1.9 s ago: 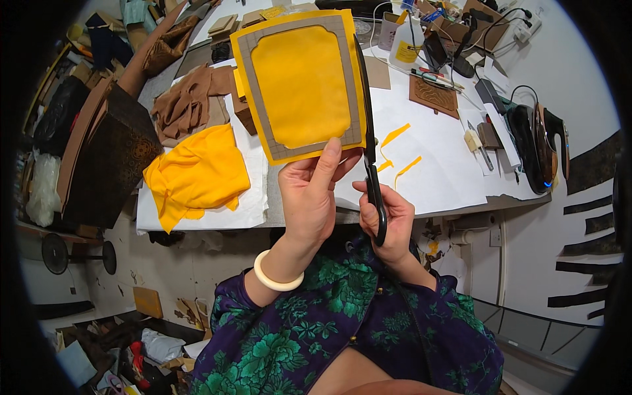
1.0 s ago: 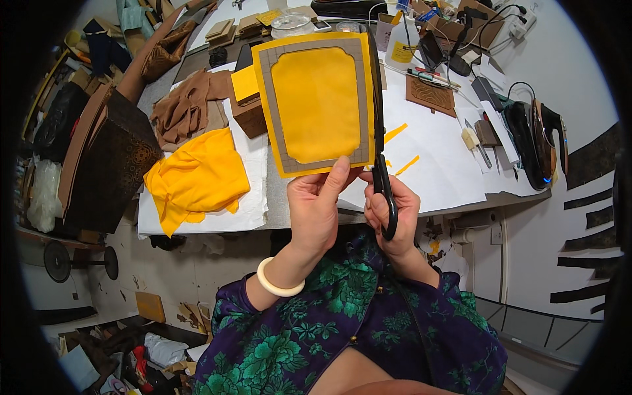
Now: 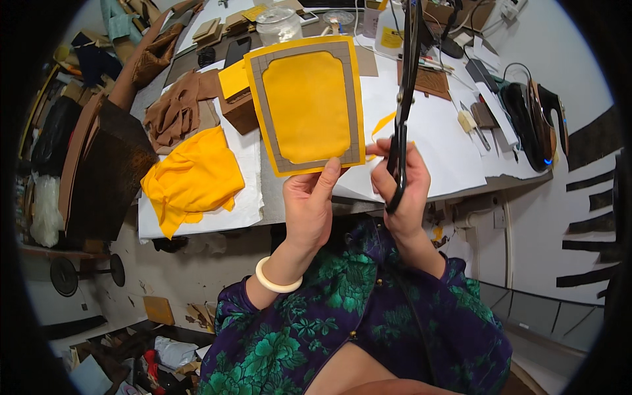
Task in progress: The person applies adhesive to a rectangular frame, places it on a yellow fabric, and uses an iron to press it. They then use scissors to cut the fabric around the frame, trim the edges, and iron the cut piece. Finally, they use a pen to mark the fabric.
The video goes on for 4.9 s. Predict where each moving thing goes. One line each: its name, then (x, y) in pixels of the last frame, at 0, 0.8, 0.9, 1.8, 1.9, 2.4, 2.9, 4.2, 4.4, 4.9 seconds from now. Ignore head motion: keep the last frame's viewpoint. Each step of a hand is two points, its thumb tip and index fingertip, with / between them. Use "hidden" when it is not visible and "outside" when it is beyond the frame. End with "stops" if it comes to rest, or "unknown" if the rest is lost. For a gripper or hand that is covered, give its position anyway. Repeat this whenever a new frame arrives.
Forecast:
yellow fabric panel with gray frame: (305, 106) (501, 123) (506, 125) (325, 129) (307, 112) (246, 105) (247, 98) (240, 95) (241, 94) (262, 101)
large black scissors: (403, 111) (551, 163) (554, 167) (450, 105) (444, 109) (365, 138) (340, 161) (340, 160) (341, 160) (349, 145)
bunch of yellow fabric scraps: (383, 125) (459, 202) (459, 202) hidden hidden hidden hidden hidden hidden hidden
left hand: (333, 165)/(340, 151) (441, 231)/(452, 218) (445, 256)/(460, 249) (248, 169)/(290, 121) (242, 208)/(291, 127) (290, 128)/(300, 114) (293, 119)/(299, 110) (289, 114)/(298, 106) (289, 115)/(300, 106) (313, 128)/(319, 118)
right hand: (366, 170)/(379, 144) (512, 161)/(522, 162) (516, 163)/(525, 164) (393, 137)/(416, 126) (377, 136)/(399, 129) (359, 184)/(357, 165) (344, 212)/(338, 187) (342, 211)/(339, 188) (343, 212)/(338, 189) (350, 199)/(342, 176)

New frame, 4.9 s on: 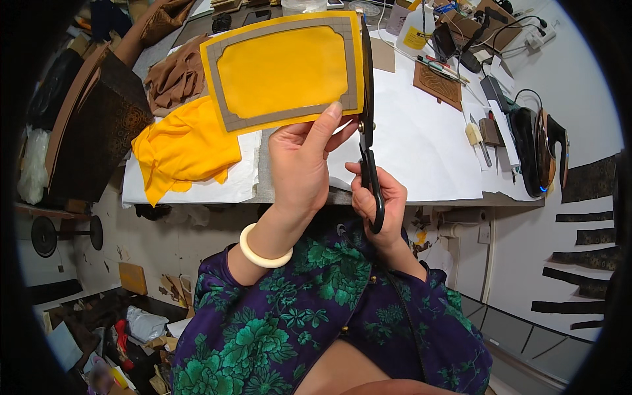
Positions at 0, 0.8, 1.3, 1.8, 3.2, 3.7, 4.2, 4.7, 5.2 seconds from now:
yellow fabric panel with gray frame: (283, 71) (284, 65) (295, 73) (300, 77) (286, 132) (304, 108) (357, 136) stops
large black scissors: (367, 133) (365, 133) (373, 129) (392, 135) (427, 124) stops
left hand: (332, 110)/(339, 101) (331, 107)/(339, 99) (338, 121)/(348, 110) (331, 113)/(347, 109) (260, 122)/(253, 120) (275, 113)/(277, 109) (235, 52)/(291, 36) (262, 27)/outside (348, 17)/(412, 8)
right hand: (354, 189)/(347, 164) (348, 188)/(347, 166) (359, 182)/(350, 161) (366, 191)/(370, 166) (444, 150)/(452, 135) (342, 116)/(342, 112) (381, 95)/(386, 85) (358, 104)/(359, 80) (438, 118)/(422, 87)

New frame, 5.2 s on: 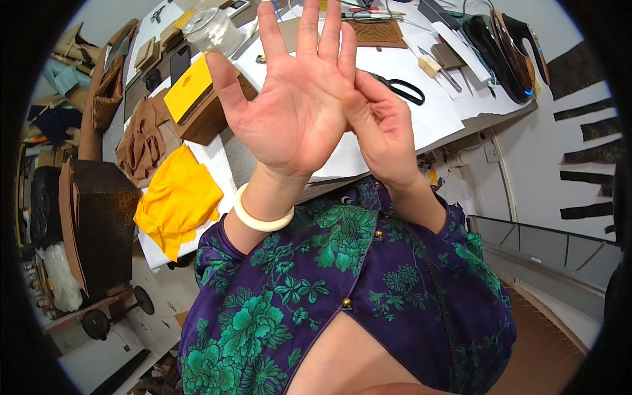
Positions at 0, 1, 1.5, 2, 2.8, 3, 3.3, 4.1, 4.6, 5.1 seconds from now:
yellow fabric panel with gray frame: (295, 136) (295, 136) (295, 136) (295, 136) (295, 136) (294, 119) (287, 115) (281, 104) (280, 103) (270, 96)
gray and red pen-like craft knife: (441, 70) (441, 70) (441, 70) (441, 70) (436, 65) (450, 64) (425, 63) (319, 116) (314, 121) (316, 133)

